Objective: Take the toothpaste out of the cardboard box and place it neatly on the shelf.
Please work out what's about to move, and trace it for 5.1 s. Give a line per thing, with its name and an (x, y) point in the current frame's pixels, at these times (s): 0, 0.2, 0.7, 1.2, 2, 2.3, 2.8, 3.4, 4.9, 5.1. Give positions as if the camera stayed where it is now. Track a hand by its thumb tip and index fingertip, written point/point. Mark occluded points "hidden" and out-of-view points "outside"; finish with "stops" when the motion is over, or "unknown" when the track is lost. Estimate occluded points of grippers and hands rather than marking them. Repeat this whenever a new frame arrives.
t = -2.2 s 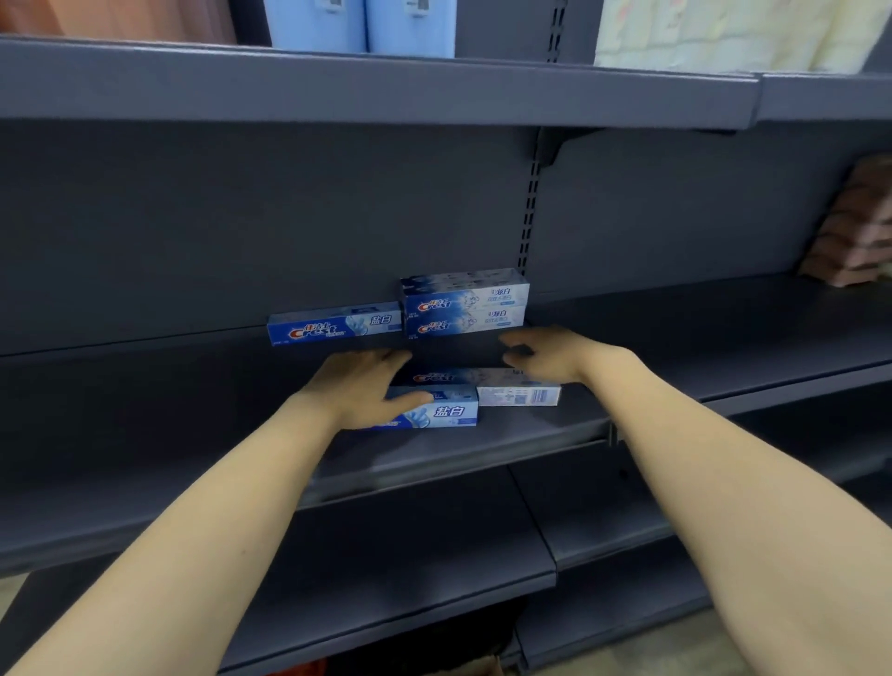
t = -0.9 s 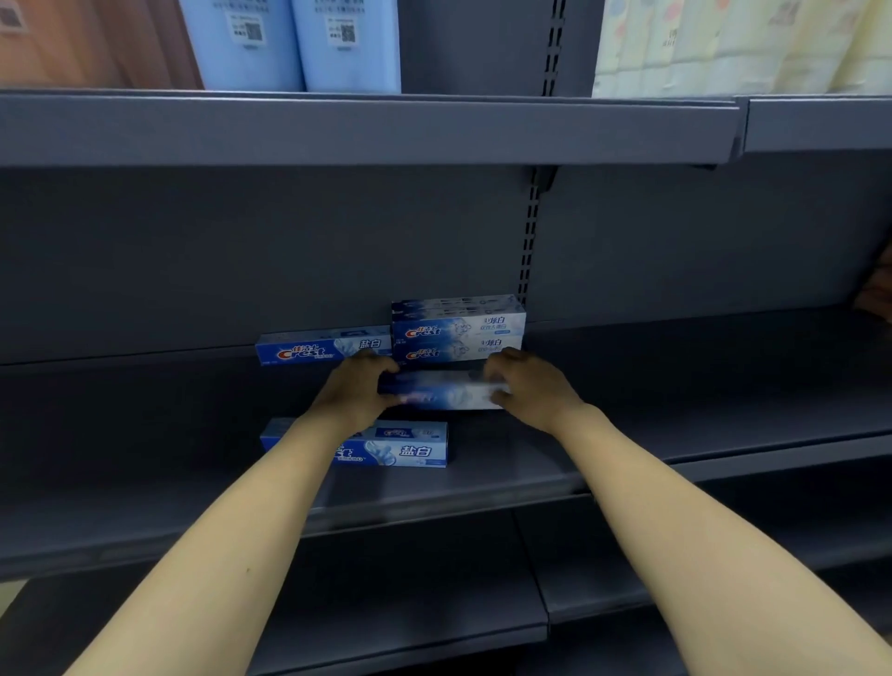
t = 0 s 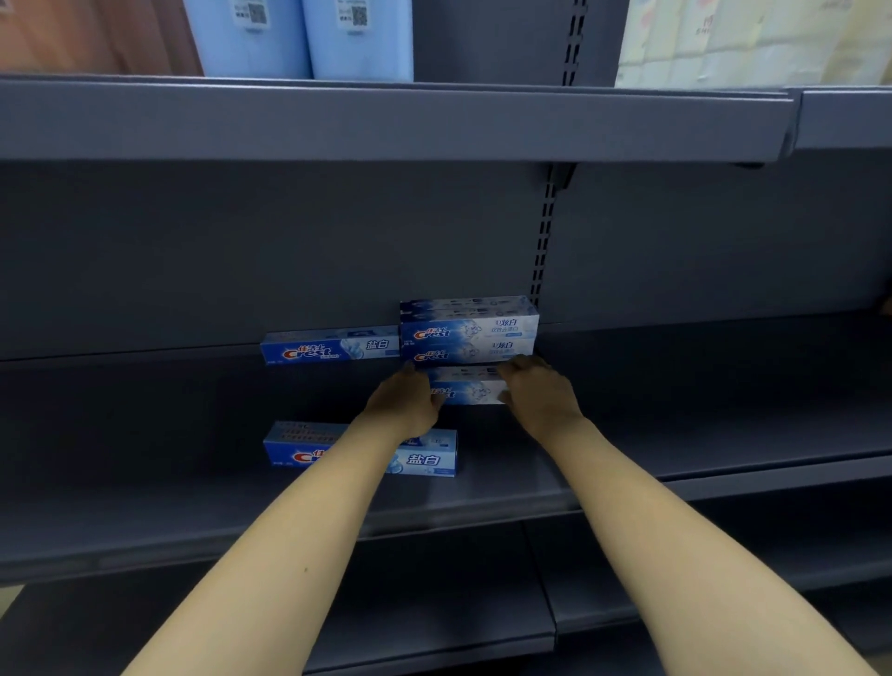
white and blue Crest toothpaste box: (471, 385) (475, 375) (470, 361) stops
blue Crest toothpaste box: (361, 449) (361, 449) (361, 449) (361, 449) (381, 450) (360, 444) (329, 412) (325, 333) (331, 320) (324, 320)
left hand: (442, 390)/(423, 378) (447, 380)/(418, 359) (450, 373)/(413, 338) (444, 373)/(410, 346) (383, 448)/(359, 448) (340, 452)/(346, 423) (299, 411)/(299, 381) (292, 332)/(298, 315) (322, 356)/(304, 302) (321, 355)/(307, 298)
right hand: (506, 388)/(502, 363) (505, 375)/(496, 350) (503, 357)/(495, 338) (505, 364)/(494, 331) (384, 456)/(407, 438) (378, 451)/(383, 424) (348, 407)/(346, 377) (349, 331)/(351, 309) (352, 349)/(356, 296) (342, 343)/(344, 288)

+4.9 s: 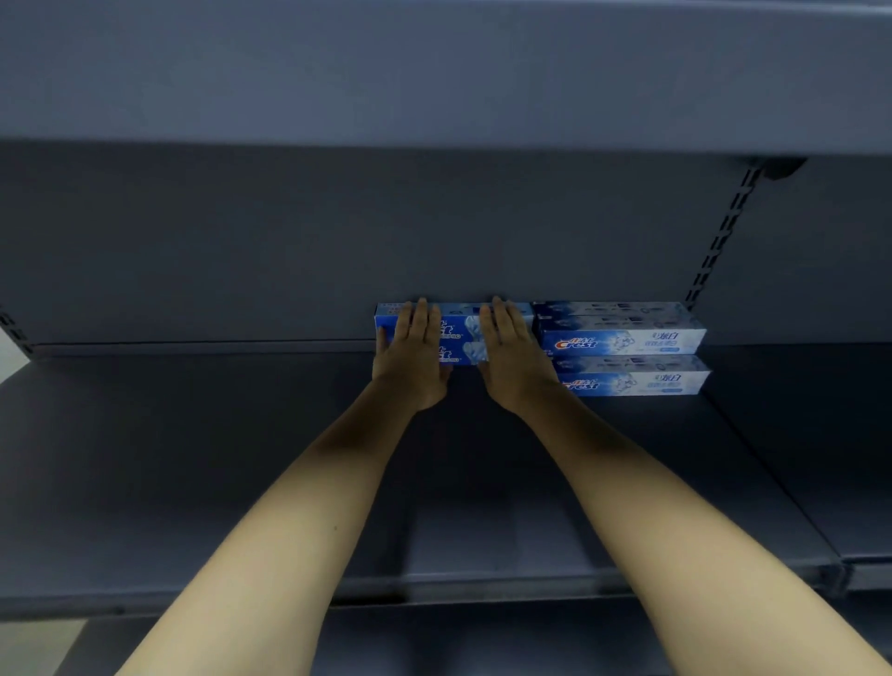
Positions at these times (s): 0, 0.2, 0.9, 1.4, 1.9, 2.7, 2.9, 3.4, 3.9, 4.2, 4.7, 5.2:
white and blue Crest toothpaste box: hidden hidden hidden hidden outside outside outside outside outside outside outside (753, 527)
white and blue Crest toothpaste box: hidden hidden hidden hidden hidden outside outside outside outside outside outside (536, 528)
left hand: (449, 362)/(430, 298) (452, 363)/(440, 296) (612, 598)/(578, 512) outside outside outside outside outside outside outside outside (495, 584)/(524, 530)
right hand: (481, 355)/(489, 295) (480, 352)/(487, 288) (617, 619)/(611, 553) outside outside outside outside outside outside outside outside (747, 549)/(736, 471)

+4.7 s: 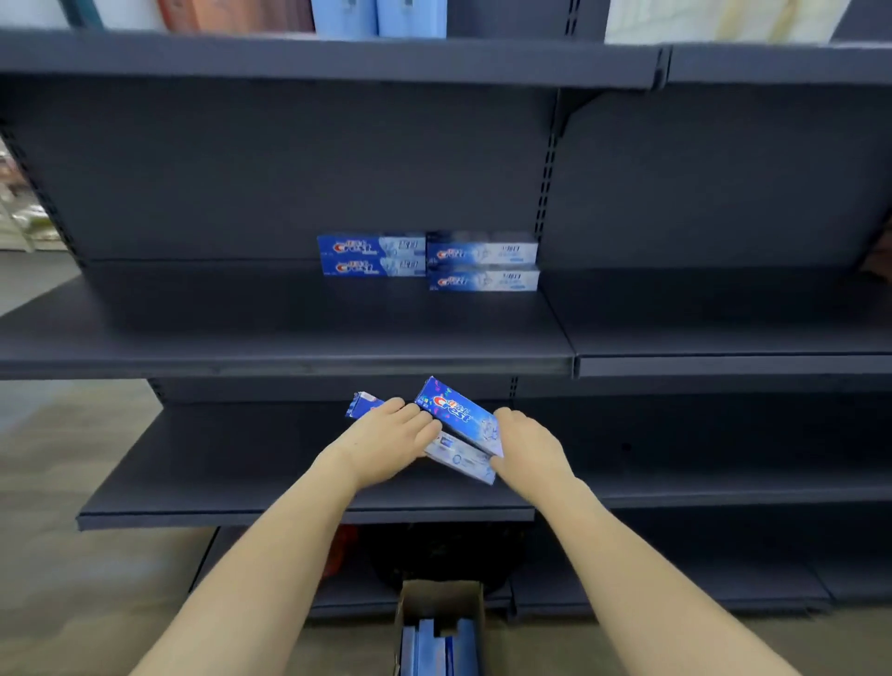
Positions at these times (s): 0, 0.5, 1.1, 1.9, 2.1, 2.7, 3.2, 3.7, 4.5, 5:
white and blue Crest toothpaste box: (482, 428) (493, 308) (467, 301) (472, 307) (472, 307) (469, 300) (479, 275) (483, 265) (477, 256) (483, 257)
white and blue Crest toothpaste box: (422, 436) (384, 320) (372, 312) stops
left hand: (403, 459)/(416, 436) (359, 348)/(374, 316) (372, 303)/(378, 286) (409, 276)/(411, 264) (410, 276)/(417, 263) (413, 273)/(416, 260) (451, 286)/(449, 259) (465, 267)/(459, 241) (452, 262)/(452, 238) (383, 290)/(374, 283)
right hand: (499, 451)/(498, 423) (498, 327)/(500, 291) (480, 313)/(477, 298) (473, 273)/(487, 266) (474, 279)/(487, 294) (466, 305)/(481, 284) (486, 278)/(472, 255) (494, 261)/(485, 235) (492, 258)/(486, 230) (401, 270)/(408, 278)

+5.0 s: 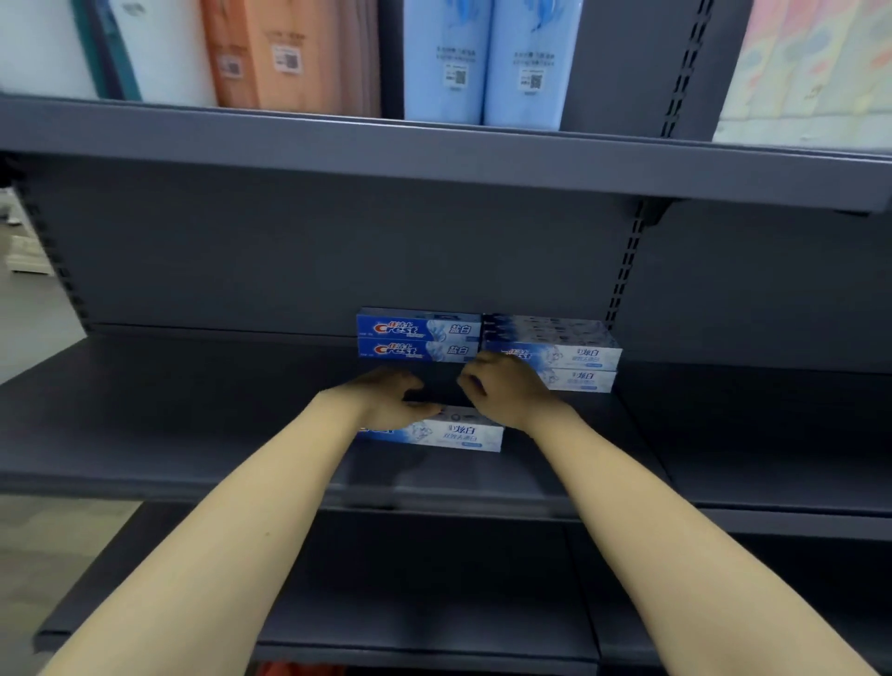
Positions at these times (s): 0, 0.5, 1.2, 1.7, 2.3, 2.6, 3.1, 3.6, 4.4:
white and blue Crest toothpaste box: (424, 429) (446, 429) (552, 431) (553, 419) (553, 388) stops
left hand: (441, 403)/(425, 384) (414, 427)/(419, 403) (502, 432)/(524, 408) (505, 424)/(517, 399) (521, 381)/(527, 361) (514, 392)/(520, 371) (563, 449)/(548, 406) outside/(548, 632) outside
right hand: (462, 376)/(466, 381) (473, 433)/(470, 401) (592, 430)/(590, 399) (600, 454)/(592, 413) (600, 443)/(590, 403) (594, 430)/(587, 396) (598, 456)/(597, 425) outside/(600, 660) outside

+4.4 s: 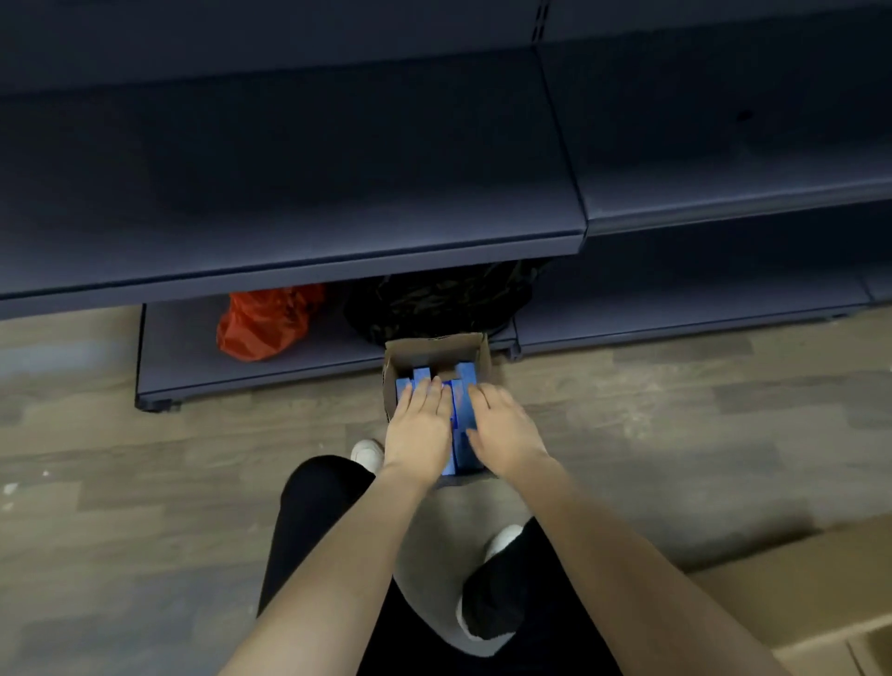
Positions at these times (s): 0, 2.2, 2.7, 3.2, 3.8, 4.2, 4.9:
blue Crest toothpaste box: hidden (432, 419) (426, 407) (398, 389) (223, 28) hidden outside
blue Crest toothpaste box: hidden (456, 418) (458, 406) (461, 367) (602, 5) hidden hidden
left hand: (442, 417)/(444, 371) (438, 403)/(453, 393) (430, 399)/(439, 390) (373, 381)/(402, 358) outside unknown
right hand: (472, 416)/(469, 369) (467, 428)/(470, 427) (468, 414)/(477, 409) (520, 396)/(515, 370) (827, 40)/(745, 4) unknown

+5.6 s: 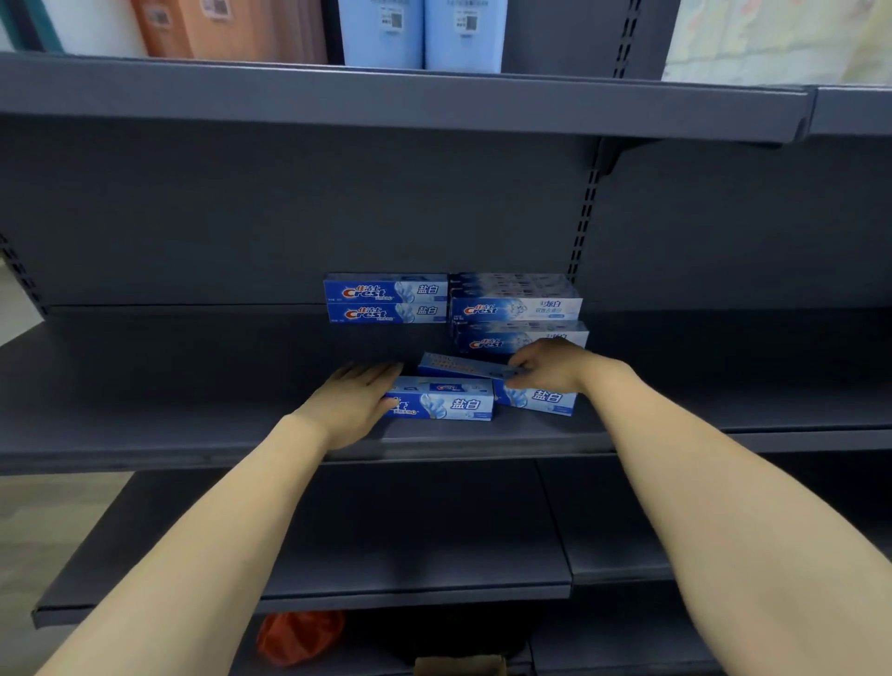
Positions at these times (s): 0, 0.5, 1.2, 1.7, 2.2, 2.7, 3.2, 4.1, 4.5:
blue Crest toothpaste box: (415, 399) (419, 401) (411, 401) (410, 405) (404, 395) (380, 368) (387, 344) (387, 322) (382, 319)
blue Crest toothpaste box: (498, 383) (447, 370) (427, 362) (410, 372) (404, 363) (379, 339) (386, 318) (386, 297) (383, 295)
left hand: (394, 394)/(399, 356) (395, 392)/(396, 345) (399, 387)/(391, 312) (395, 387)/(388, 323) (381, 397)/(379, 327) (363, 359)/(353, 299) (368, 332)/(361, 277) (372, 312)/(367, 263) (376, 314)/(366, 262)
right hand: (504, 380)/(508, 364) (447, 367)/(451, 361) (427, 349)/(432, 336) (440, 399)/(430, 332) (459, 416)/(430, 357) (422, 352)/(390, 309) (438, 365)/(404, 313) (432, 342)/(405, 291) (418, 323)/(397, 269)

